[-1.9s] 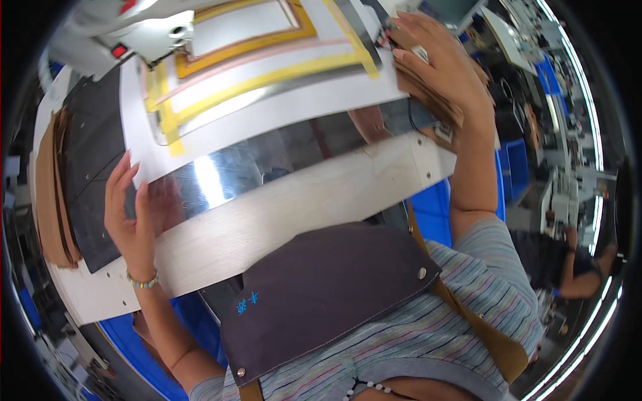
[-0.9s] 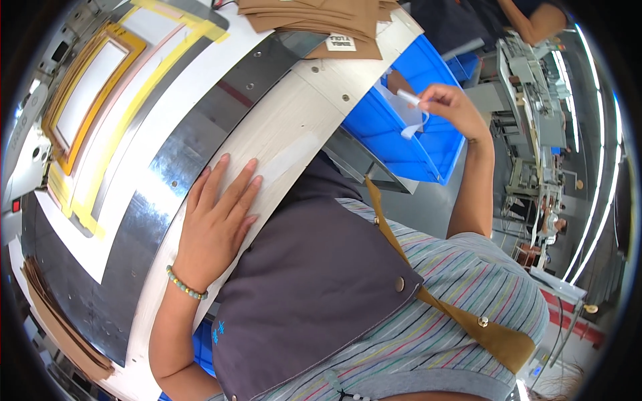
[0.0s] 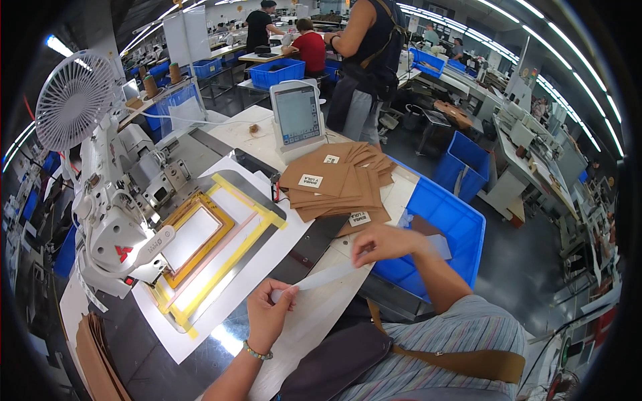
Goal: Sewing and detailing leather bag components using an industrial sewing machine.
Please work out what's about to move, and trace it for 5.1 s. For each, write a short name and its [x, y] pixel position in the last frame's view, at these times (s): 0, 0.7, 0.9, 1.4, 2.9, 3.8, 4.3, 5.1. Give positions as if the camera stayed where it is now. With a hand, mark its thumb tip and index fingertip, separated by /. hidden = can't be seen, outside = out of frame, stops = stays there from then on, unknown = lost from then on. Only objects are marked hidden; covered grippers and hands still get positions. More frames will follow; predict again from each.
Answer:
white tape strip: [323, 278] [278, 290] [239, 234] [182, 262] [203, 247] [184, 259] stops
left hand: [294, 288]/[290, 291] [256, 305]/[243, 283] [215, 311]/[203, 297] [204, 305]/[180, 290] [200, 297]/[177, 282] [198, 294]/[176, 283] [108, 369]/[102, 365] [101, 370]/[102, 373]
right hand: [359, 267]/[356, 264] [265, 293]/[261, 291] [225, 233]/[223, 232] [189, 259]/[186, 258] [210, 208]/[213, 214] [198, 246]/[188, 249] [203, 251]/[198, 251] [201, 255]/[198, 256]

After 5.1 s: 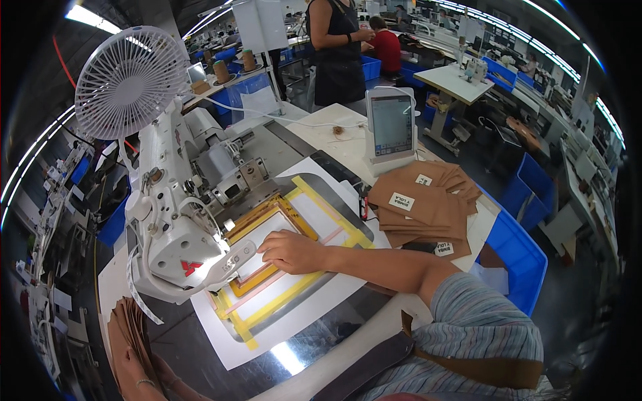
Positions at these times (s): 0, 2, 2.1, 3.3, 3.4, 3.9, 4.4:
large brown bag panel: [122, 341] [190, 343] [190, 342] [256, 263] [260, 254] [271, 247] [270, 248]
left hand: [131, 347]/[131, 348] [210, 368]/[206, 358] [206, 373]/[202, 364] [209, 322]/[208, 312] [219, 314]/[218, 304] [234, 317]/[227, 297] [232, 318]/[222, 301]
right hand: [272, 263]/[268, 262] [245, 324]/[232, 324] [244, 322]/[233, 322] [323, 246]/[320, 246] [332, 235]/[328, 235] [340, 251]/[333, 226] [341, 247]/[333, 225]

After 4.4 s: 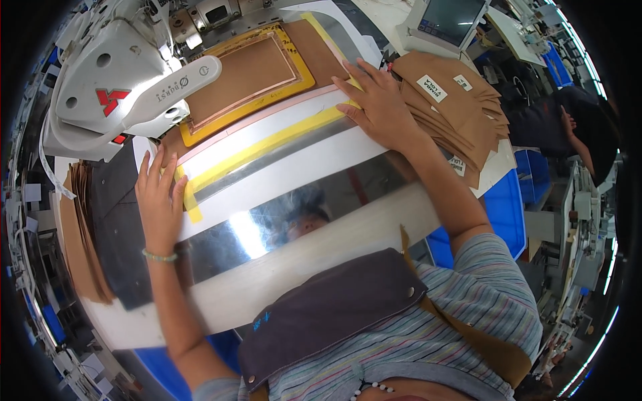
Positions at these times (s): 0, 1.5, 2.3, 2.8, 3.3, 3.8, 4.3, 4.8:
large brown bag panel: [246, 85] [259, 89] stops
brown pocket piece with white label: [435, 92] [434, 87] [234, 87] [237, 84] [240, 84] [242, 82] [242, 75] [246, 73]
left hand: [180, 177]/[171, 154] [174, 183]/[169, 161] [191, 124]/[196, 101] [159, 118]/[158, 105] [184, 105]/[188, 90] [174, 116]/[176, 103] [169, 120]/[172, 104] [172, 116]/[173, 103]
right hand: [340, 108]/[337, 80] [437, 83]/[444, 84] [231, 79]/[231, 78] [215, 116]/[199, 126] [218, 118]/[198, 132] [219, 114]/[196, 128] [219, 111]/[201, 121] [217, 110]/[201, 119]

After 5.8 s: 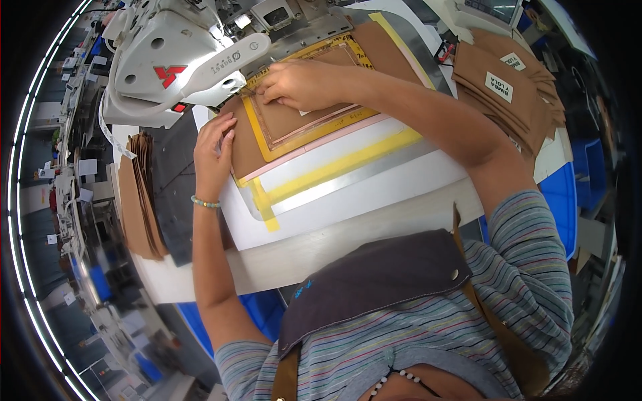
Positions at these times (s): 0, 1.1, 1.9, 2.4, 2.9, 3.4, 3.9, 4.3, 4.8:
brown pocket piece with white label: [309, 95] [314, 97] [300, 100] [276, 111] [251, 124] [236, 134] [233, 136] [234, 135] [231, 127]
left hand: [231, 131]/[234, 119] [283, 130]/[283, 104] [305, 123]/[303, 96] [299, 122]/[295, 97] [282, 123]/[278, 101] [259, 127]/[258, 109] [260, 164]/[261, 138] [267, 166]/[268, 137] [272, 155]/[269, 126]
right hand: [278, 101]/[266, 103] [365, 77]/[345, 62] [353, 73]/[332, 67] [325, 85]/[304, 80] [302, 94]/[280, 92] [315, 108]/[295, 101] [296, 146]/[270, 145] [301, 151]/[280, 148] [297, 142]/[279, 137]

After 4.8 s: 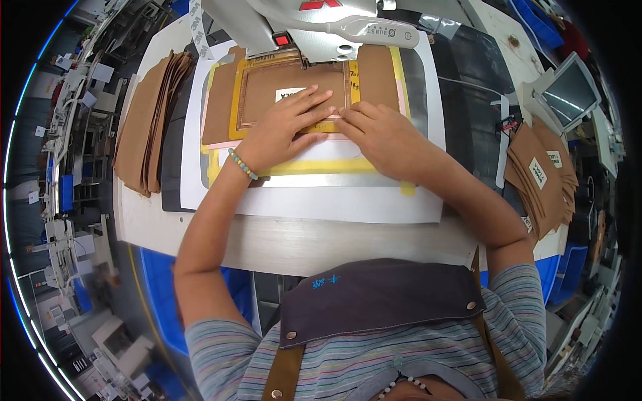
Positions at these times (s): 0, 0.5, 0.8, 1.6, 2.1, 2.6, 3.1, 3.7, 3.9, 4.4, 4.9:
white tape strip: hidden hidden hidden [360, 249] [360, 249] [395, 263] [426, 169] [340, 145] [297, 137] [259, 192] [261, 190]
large brown bag panel: [298, 92] [298, 92] [298, 92] [298, 92] [298, 92] [390, 69] [265, 114] [235, 152] [235, 177] [210, 243] [207, 254]
brown pocket piece with white label: [293, 90] [290, 73] [288, 64] [295, 60] [295, 60] [367, 51] [270, 113] [240, 149] [243, 171] [228, 243] [225, 253]
left hand: [325, 138]/[336, 109] [328, 111]/[333, 85] [325, 92]/[329, 74] [208, 85]/[206, 71] [215, 84]/[219, 70] [279, 63]/[274, 59] [213, 177]/[213, 152] [188, 195]/[172, 187] [202, 231]/[183, 212] [193, 267]/[198, 258] [198, 267]/[202, 258]
right hand: [358, 138]/[344, 125] [366, 122]/[354, 112] [361, 128]/[353, 120] [437, 121]/[423, 101] [571, 221]/[575, 209] [400, 263]/[404, 255] [440, 167]/[431, 155] [374, 142]/[358, 143] [342, 134]/[326, 135] [307, 186]/[282, 172] [308, 182]/[283, 172]

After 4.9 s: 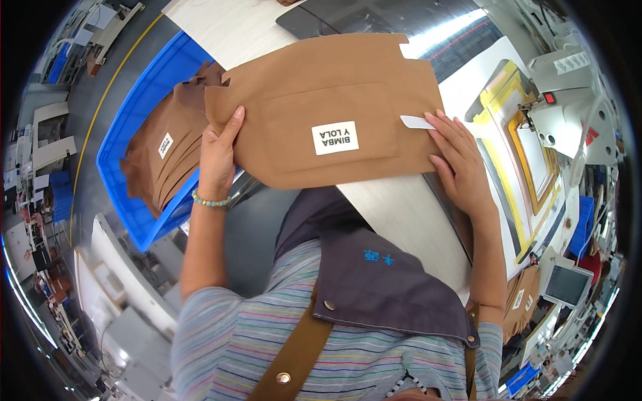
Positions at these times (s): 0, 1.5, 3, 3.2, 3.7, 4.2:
white tape strip: [417, 122] [442, 121] [521, 147] [512, 138] [508, 131] [523, 163]
large brown bag panel: [329, 112] [238, 186] hidden hidden hidden hidden
brown pocket piece with white label: [333, 130] [226, 205] hidden hidden hidden hidden
left hand: [242, 109]/[250, 104] [406, 327]/[407, 305] [476, 146]/[487, 119] [480, 157]/[492, 118] [483, 157]/[492, 117] [480, 147]/[494, 118]
right hand: [435, 156]/[430, 128] [440, 155]/[446, 120] [521, 143]/[514, 141] [513, 136]/[511, 130] [511, 135]/[510, 123] [533, 178]/[532, 178]

